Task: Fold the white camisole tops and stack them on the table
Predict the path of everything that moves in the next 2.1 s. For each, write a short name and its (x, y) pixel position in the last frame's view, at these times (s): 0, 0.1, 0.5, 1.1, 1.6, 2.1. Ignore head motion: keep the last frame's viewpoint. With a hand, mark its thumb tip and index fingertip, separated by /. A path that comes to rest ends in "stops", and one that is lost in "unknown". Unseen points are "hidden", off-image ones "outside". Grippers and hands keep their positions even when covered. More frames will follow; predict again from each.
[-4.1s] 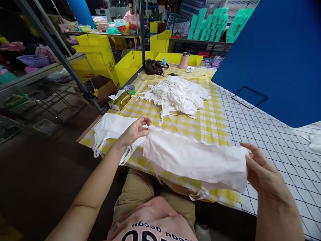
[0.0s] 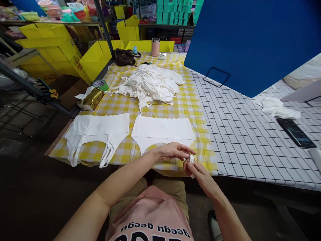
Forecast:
left hand: (190, 159)/(196, 155) (189, 160)/(196, 155) (185, 152)/(191, 149) (174, 141)/(176, 137) (174, 135)/(175, 136) (175, 134)/(175, 135)
right hand: (188, 162)/(186, 172) (189, 161)/(186, 170) (191, 158)/(188, 160) (184, 142)/(184, 144) (180, 135)/(179, 138) (181, 133)/(179, 137)

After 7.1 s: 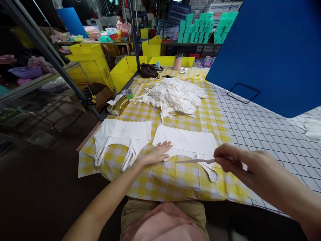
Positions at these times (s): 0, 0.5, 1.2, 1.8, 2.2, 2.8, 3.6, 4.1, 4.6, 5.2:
white camisole top: (186, 143) (181, 141) (188, 143) (189, 143) (189, 144) (189, 143) (187, 144) (183, 144) (192, 126) (185, 157)
left hand: (170, 155)/(174, 145) (186, 147)/(186, 156) (169, 148)/(170, 145) (171, 142)/(172, 143) (172, 142)/(172, 144) (173, 143)/(172, 145) (165, 144)/(171, 145) (162, 130)/(159, 127) (165, 112)/(161, 113) (149, 161)/(157, 161)
right hand: (215, 158)/(213, 161) (190, 143)/(184, 139) (179, 146)/(177, 146) (179, 145)/(173, 144) (179, 144)/(174, 144) (176, 144)/(170, 144) (166, 194)/(159, 190) (209, 139)/(213, 141) (223, 126)/(224, 127) (224, 175)/(218, 172)

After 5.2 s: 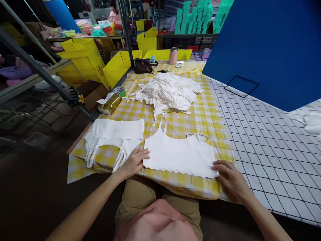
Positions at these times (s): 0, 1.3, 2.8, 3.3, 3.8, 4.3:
white camisole top: (180, 156) (102, 166) (112, 132) stops
white camisole top: hidden hidden hidden (174, 97) (164, 111) (165, 157)
left hand: (141, 162)/(149, 161) (52, 140)/(55, 139) (119, 122)/(117, 117) (148, 131)/(150, 123) (152, 124)/(158, 129) (152, 142)/(154, 141)
right hand: (217, 174)/(212, 170) (142, 147)/(150, 157) (171, 89)/(170, 91) (176, 93)/(173, 92) (166, 131)/(164, 137) (170, 172)/(170, 177)

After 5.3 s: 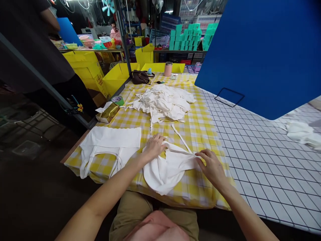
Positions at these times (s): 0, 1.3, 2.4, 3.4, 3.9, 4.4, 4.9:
white camisole top: (168, 167) (202, 171) (173, 153) (194, 164) (199, 182) (175, 166) (184, 167)
left hand: (166, 145)/(166, 143) (151, 114)/(152, 118) (193, 167)/(194, 170) (134, 120)/(143, 117) (129, 151)/(134, 145) (150, 147)/(145, 149) (146, 146)/(146, 145)
right hand: (196, 157)/(192, 156) (296, 183)/(285, 195) (214, 170)/(211, 170) (256, 208)/(244, 201) (256, 163)/(251, 159) (202, 155)/(204, 157) (221, 157)/(223, 159)

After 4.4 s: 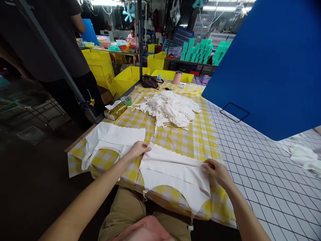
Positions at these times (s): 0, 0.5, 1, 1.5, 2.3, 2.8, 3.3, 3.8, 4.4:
white camisole top: (175, 171) (185, 173) (179, 165) (177, 162) (174, 161) (180, 177) (176, 181) (184, 175) (179, 157)
left hand: (153, 149)/(147, 150) (152, 147)/(150, 146) (152, 139)/(154, 141) (177, 158)/(181, 146) (155, 142)/(152, 142) (144, 168)/(142, 170) (137, 176)/(139, 181) (147, 155)/(144, 153) (161, 162)/(164, 152)
right hand: (203, 164)/(204, 167) (223, 169)/(223, 171) (207, 154)/(209, 157) (206, 179)/(203, 168) (204, 161)/(206, 161) (214, 197)/(215, 199) (211, 209)/(209, 208) (229, 178)/(227, 181) (200, 198)/(200, 209)

